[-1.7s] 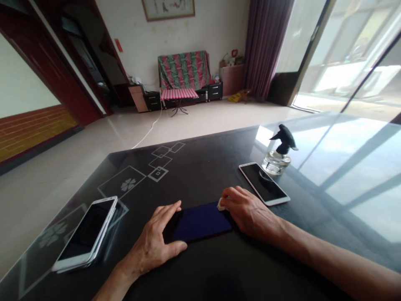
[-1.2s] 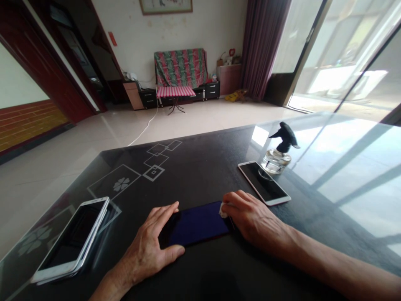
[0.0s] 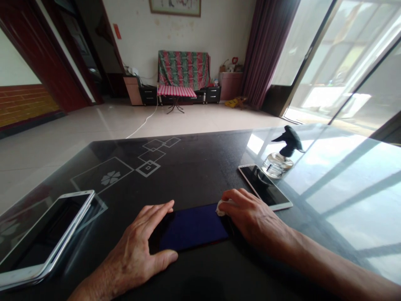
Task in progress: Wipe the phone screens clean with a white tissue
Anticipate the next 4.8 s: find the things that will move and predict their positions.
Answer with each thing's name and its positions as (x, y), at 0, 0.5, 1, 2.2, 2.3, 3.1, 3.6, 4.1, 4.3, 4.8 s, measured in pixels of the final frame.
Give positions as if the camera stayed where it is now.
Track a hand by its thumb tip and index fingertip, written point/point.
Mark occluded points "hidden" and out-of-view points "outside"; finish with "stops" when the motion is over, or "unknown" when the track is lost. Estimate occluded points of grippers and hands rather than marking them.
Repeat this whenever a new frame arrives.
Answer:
dark blue-screened phone with red edges: (193, 227) (193, 226) (192, 227) (192, 228) (192, 228) (190, 228) (190, 228) (189, 228) (190, 227) (185, 230)
crumpled white tissue: (221, 208) (221, 213) (220, 214) (212, 223) (212, 214) (192, 208) (187, 243) (184, 213) (174, 239) (186, 208)
left hand: (169, 244)/(174, 202) (170, 245)/(174, 202) (172, 247)/(175, 202) (173, 250)/(175, 201) (174, 250)/(175, 200) (176, 254)/(176, 199) (174, 252)/(176, 199) (174, 252)/(176, 198) (175, 251)/(176, 198) (163, 261)/(172, 201)
right hand: (230, 211)/(220, 214) (233, 218)/(223, 226) (237, 222)/(218, 222) (227, 228)/(209, 230) (225, 218)/(209, 219) (203, 209)/(191, 209) (204, 244)/(186, 251) (196, 219)/(181, 219) (193, 246)/(170, 251) (203, 211)/(186, 207)

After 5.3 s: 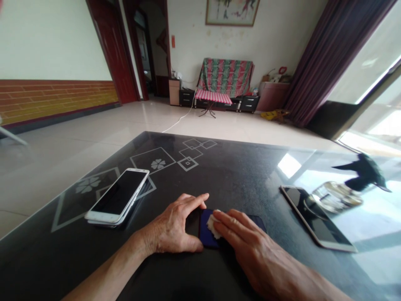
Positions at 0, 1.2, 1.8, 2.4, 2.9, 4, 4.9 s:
crumpled white tissue: (214, 226) (214, 238) (208, 212) (207, 226) (209, 234) (213, 247) (232, 228)
right hand: (241, 246)/(211, 225) (238, 245)/(213, 242) (225, 226)/(204, 219) (226, 239)/(208, 236) (221, 247)/(212, 247) (225, 249)/(221, 259) (242, 232)/(240, 244)

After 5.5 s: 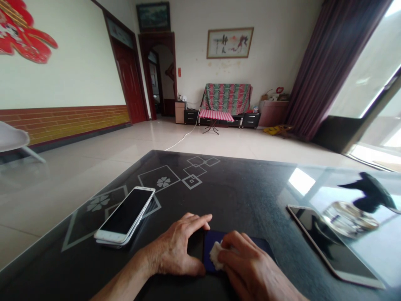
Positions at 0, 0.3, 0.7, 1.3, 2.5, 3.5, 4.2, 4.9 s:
dark blue-screened phone with red edges: (229, 253) (229, 253) (227, 256) (224, 253) (234, 257) (237, 260) stops
crumpled white tissue: (217, 255) (214, 253) (248, 243) (230, 255) (212, 246) (260, 244) (260, 247) (266, 260)
left hand: (199, 273)/(214, 217) (200, 272)/(215, 217) (201, 273)/(214, 216) (202, 273)/(215, 217) (200, 267)/(215, 216) (202, 266)/(211, 219) (201, 263)/(211, 220) (203, 266)/(213, 220)
right hand: (229, 264)/(221, 273) (227, 261)/(215, 266) (257, 251)/(246, 252) (241, 265)/(228, 265) (222, 255)/(215, 259) (269, 250)/(259, 252) (269, 254)/(266, 261) (275, 261)/(273, 270)

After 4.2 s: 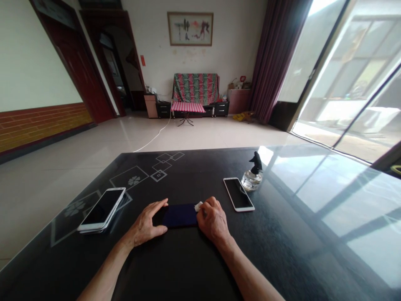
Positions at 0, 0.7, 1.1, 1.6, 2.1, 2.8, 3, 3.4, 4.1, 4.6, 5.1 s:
crumpled white tissue: (199, 207) (201, 212) (200, 202) (189, 216) (172, 219) (176, 216) (168, 217) (165, 223) (210, 214) (184, 222) (198, 224)
left hand: (163, 225)/(169, 199) (164, 226)/(170, 198) (165, 227)/(170, 198) (163, 227)/(170, 198) (163, 226)/(171, 198) (163, 227)/(170, 198) (159, 225)/(169, 199) (154, 219)/(168, 199) stops
right hand: (203, 209)/(202, 213) (204, 211)/(204, 216) (204, 204)/(201, 205) (192, 217)/(191, 220) (182, 226)/(169, 221) (185, 223)/(172, 216) (176, 224)/(165, 218) (173, 229)/(163, 226) (217, 222)/(208, 215) (187, 228)/(179, 223) (205, 229)/(195, 228)

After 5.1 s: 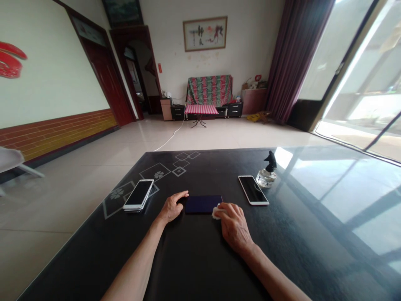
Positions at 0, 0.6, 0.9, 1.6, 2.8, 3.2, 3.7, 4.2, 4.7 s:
dark blue-screened phone with red edges: (204, 204) (204, 204) (204, 204) (204, 204) (200, 205) (199, 206) (200, 206) (195, 206) (192, 195)
crumpled white tissue: (216, 212) (210, 206) (209, 209) (209, 205) (214, 199) (214, 198) (216, 196) stops
left hand: (178, 206)/(189, 192) (179, 206)/(190, 193) (179, 206)/(191, 193) (179, 206)/(191, 193) (189, 216)/(193, 194) (182, 216)/(188, 191) (191, 216)/(202, 194) (187, 214)/(198, 193) (183, 206)/(190, 185)
right hand: (222, 216)/(213, 215) (216, 208)/(207, 208) (217, 210)/(208, 212) (217, 208)/(208, 208) (223, 201)/(215, 201) (222, 201)/(214, 201) (223, 199)/(215, 199) stops

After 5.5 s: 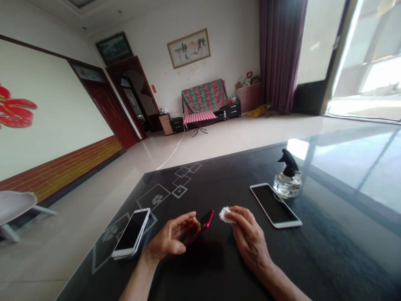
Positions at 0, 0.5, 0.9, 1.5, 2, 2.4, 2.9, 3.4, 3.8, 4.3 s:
dark blue-screened phone with red edges: (195, 229) (201, 235) (198, 234) (198, 234) (202, 237) (201, 233) (205, 237) (199, 230) (197, 234) (197, 234)
crumpled white tissue: (225, 215) (222, 216) (218, 218) (217, 218) (221, 215) (217, 218) (222, 212) (214, 222) (225, 211) (219, 213)
left hand: (182, 251)/(194, 215) (188, 259)/(199, 219) (187, 254)/(197, 217) (186, 254)/(197, 218) (191, 258)/(201, 219) (190, 252)/(199, 215) (196, 261)/(205, 219) (191, 250)/(198, 214) (185, 254)/(197, 216) (186, 251)/(199, 216)
right hand: (238, 222)/(226, 219) (235, 224)/(222, 217) (232, 230)/(218, 220) (231, 231)/(217, 219) (233, 226)/(220, 215) (229, 230)/(216, 218) (233, 223)/(221, 211) (227, 234)/(214, 220) (234, 222)/(223, 211) (231, 224)/(219, 213)

